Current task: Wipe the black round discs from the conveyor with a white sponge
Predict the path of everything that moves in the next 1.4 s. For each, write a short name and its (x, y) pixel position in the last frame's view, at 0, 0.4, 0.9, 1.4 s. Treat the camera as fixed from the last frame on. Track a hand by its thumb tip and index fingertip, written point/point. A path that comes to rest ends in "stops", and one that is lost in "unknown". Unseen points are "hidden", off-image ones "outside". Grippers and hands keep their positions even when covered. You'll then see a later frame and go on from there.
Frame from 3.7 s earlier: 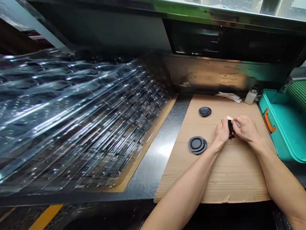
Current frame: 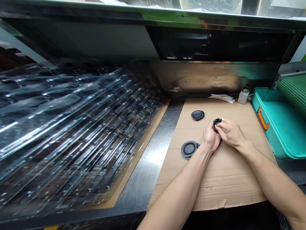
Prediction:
black round disc: (217, 125) (218, 125) (212, 122) (212, 120)
white sponge: (224, 121) (224, 121) (224, 121) (228, 116)
small thin scraper tool: (221, 128) (223, 128) (235, 119) (253, 132)
left hand: (213, 120)/(222, 118) (213, 120)/(221, 118) (205, 118)/(213, 116) (205, 116)/(213, 113)
right hand: (219, 125)/(218, 128) (220, 126)/(219, 128) (232, 119)/(231, 120) (225, 121)/(225, 117)

